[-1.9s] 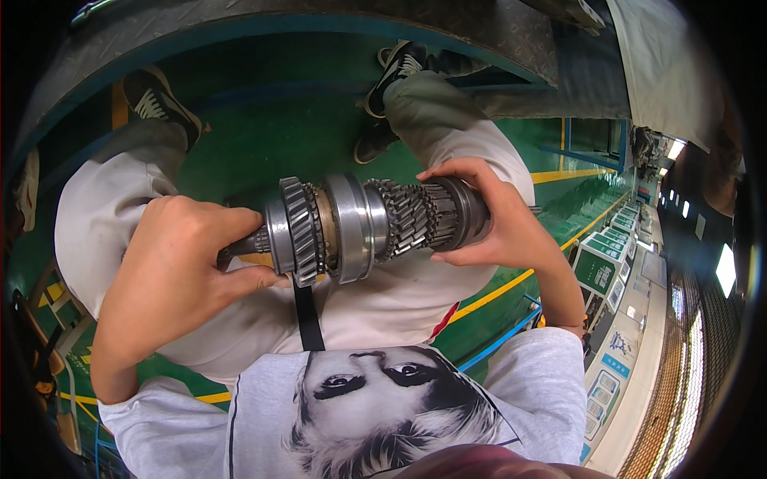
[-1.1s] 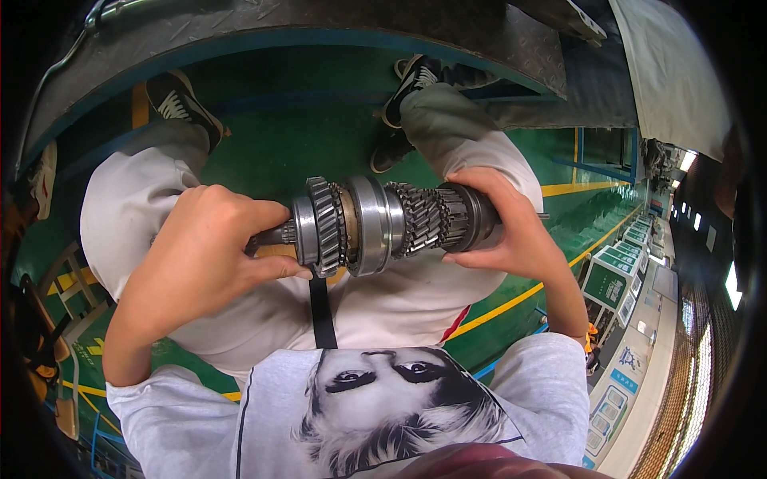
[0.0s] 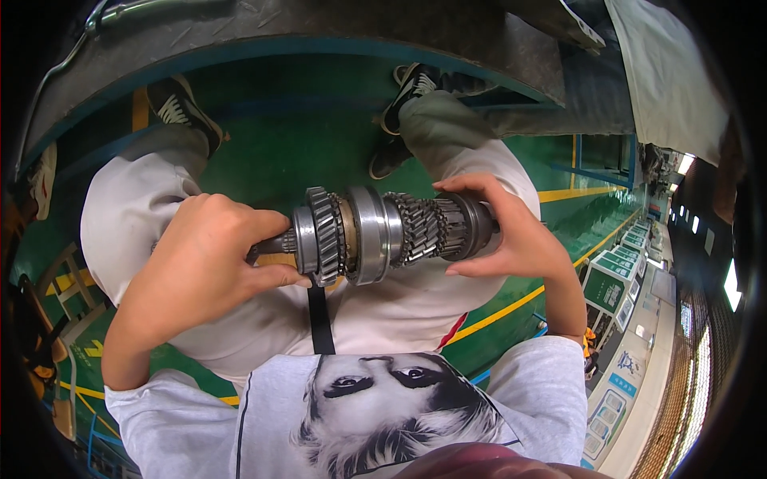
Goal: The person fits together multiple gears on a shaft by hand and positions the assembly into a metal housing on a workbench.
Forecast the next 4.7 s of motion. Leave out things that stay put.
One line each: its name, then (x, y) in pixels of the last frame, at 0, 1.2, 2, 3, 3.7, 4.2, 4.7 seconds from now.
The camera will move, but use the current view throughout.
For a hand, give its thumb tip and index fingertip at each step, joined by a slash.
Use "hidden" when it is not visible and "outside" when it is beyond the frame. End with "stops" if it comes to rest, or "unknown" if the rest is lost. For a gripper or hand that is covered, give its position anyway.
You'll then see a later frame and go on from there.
right hand: (455, 274)/(447, 189) (447, 263)/(438, 192) (440, 258)/(435, 199) (450, 266)/(444, 189) (433, 262)/(427, 199) (435, 262)/(423, 196) (427, 264)/(419, 193)

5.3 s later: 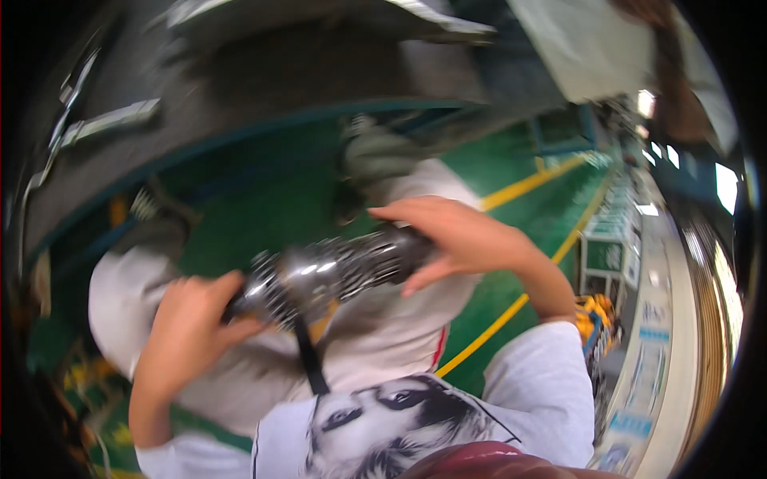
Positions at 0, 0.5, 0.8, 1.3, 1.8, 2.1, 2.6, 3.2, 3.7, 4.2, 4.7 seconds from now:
right hand: (408, 289)/(382, 203) (626, 152)/(672, 121) (396, 285)/(381, 204) (393, 284)/(370, 216) (399, 283)/(371, 214) (399, 283)/(373, 211) (399, 283)/(375, 221) (408, 281)/(370, 221) (408, 284)/(371, 218) (411, 283)/(373, 219) (410, 281)/(367, 217)

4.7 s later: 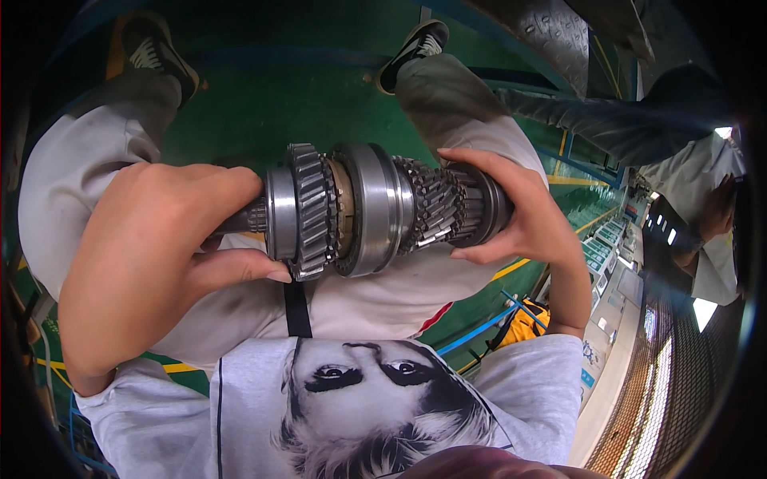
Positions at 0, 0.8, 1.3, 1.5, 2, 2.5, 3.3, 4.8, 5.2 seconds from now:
steel transmission shaft with gears and bearings: (381, 208) (382, 207) (381, 207) (377, 205) (376, 203) (364, 203) (368, 202) (379, 207) (382, 211)
left hand: (268, 285)/(222, 218) (262, 277)/(225, 213) (261, 272)/(220, 217) (267, 270)/(218, 221) (255, 266)/(222, 215) (242, 250)/(228, 207) (239, 237)/(224, 213) (237, 248)/(227, 221) (240, 252)/(231, 220)
right hand: (459, 249)/(446, 155) (459, 250)/(449, 152) (437, 243)/(442, 161) (438, 238)/(446, 166) (440, 245)/(438, 166) (439, 235)/(450, 169) (446, 241)/(444, 160) (458, 247)/(458, 155) (458, 248)/(463, 159)

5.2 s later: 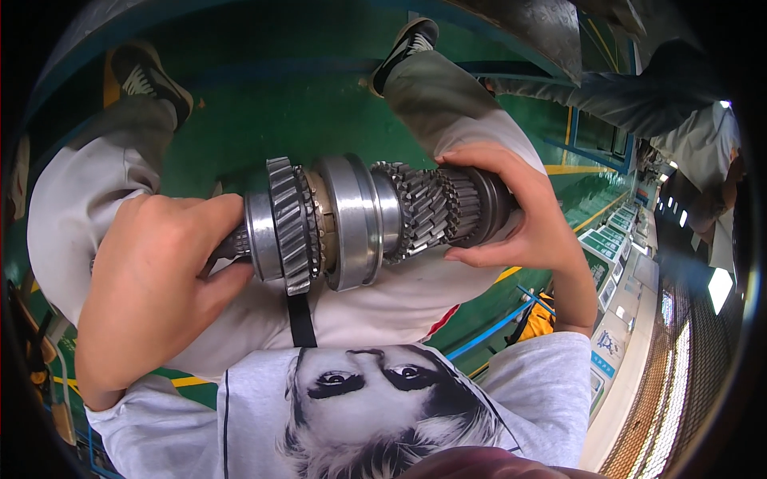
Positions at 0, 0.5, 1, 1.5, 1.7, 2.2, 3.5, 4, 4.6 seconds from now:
steel transmission shaft with gears and bearings: (367, 219) (367, 217) (350, 167) outside outside outside outside outside outside
left hand: (232, 268)/(220, 239) (233, 268)/(221, 240) (212, 215)/(204, 198) outside outside outside outside outside outside
right hand: (453, 251)/(449, 159) (454, 251)/(442, 152) (457, 203)/(455, 109) (460, 23)/outside (453, 23)/outside (437, 12)/outside (429, 13)/outside (420, 4)/outside outside

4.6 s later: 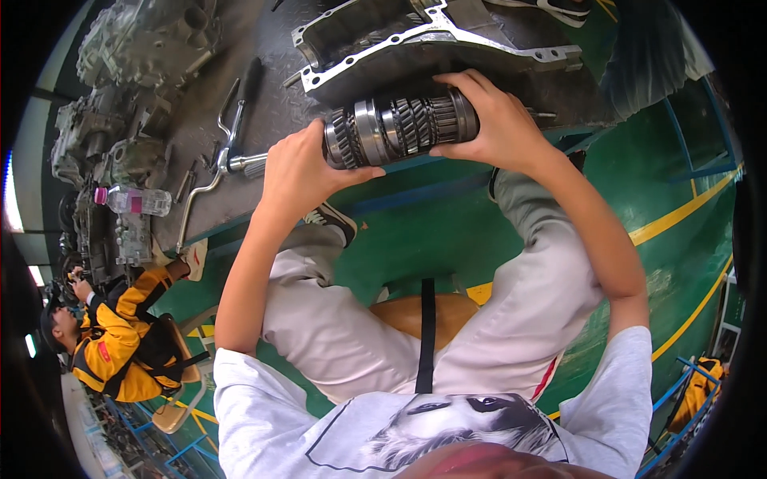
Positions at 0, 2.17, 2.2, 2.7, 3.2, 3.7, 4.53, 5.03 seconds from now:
steel transmission shaft with gears and bearings: (386, 129) outside outside outside outside outside outside outside
right hand: (437, 150)/(439, 80) (355, 60)/(387, 12) (357, 62)/(388, 13) (369, 78)/(402, 16) (368, 62)/(412, 16) (368, 79)/(417, 15) (376, 74)/(419, 1) (376, 75)/(421, 2)

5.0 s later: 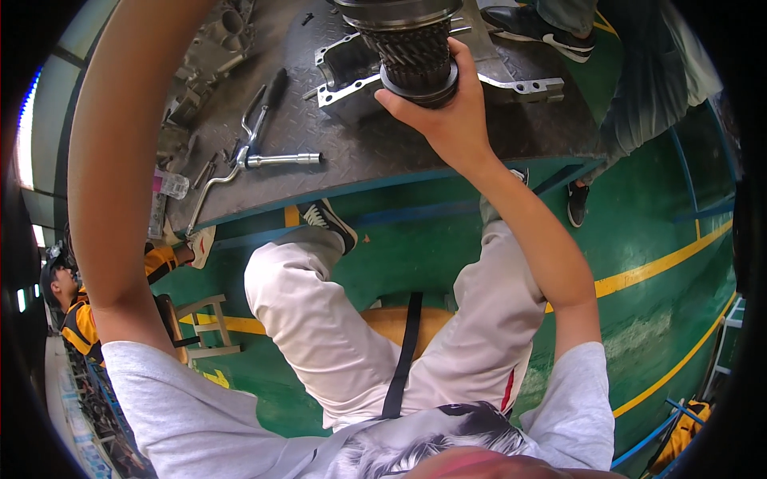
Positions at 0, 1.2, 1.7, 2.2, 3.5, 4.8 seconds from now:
steel transmission shaft with gears and bearings: (404, 29) (405, 32) (404, 31) (404, 33) (408, 33) (426, 27)

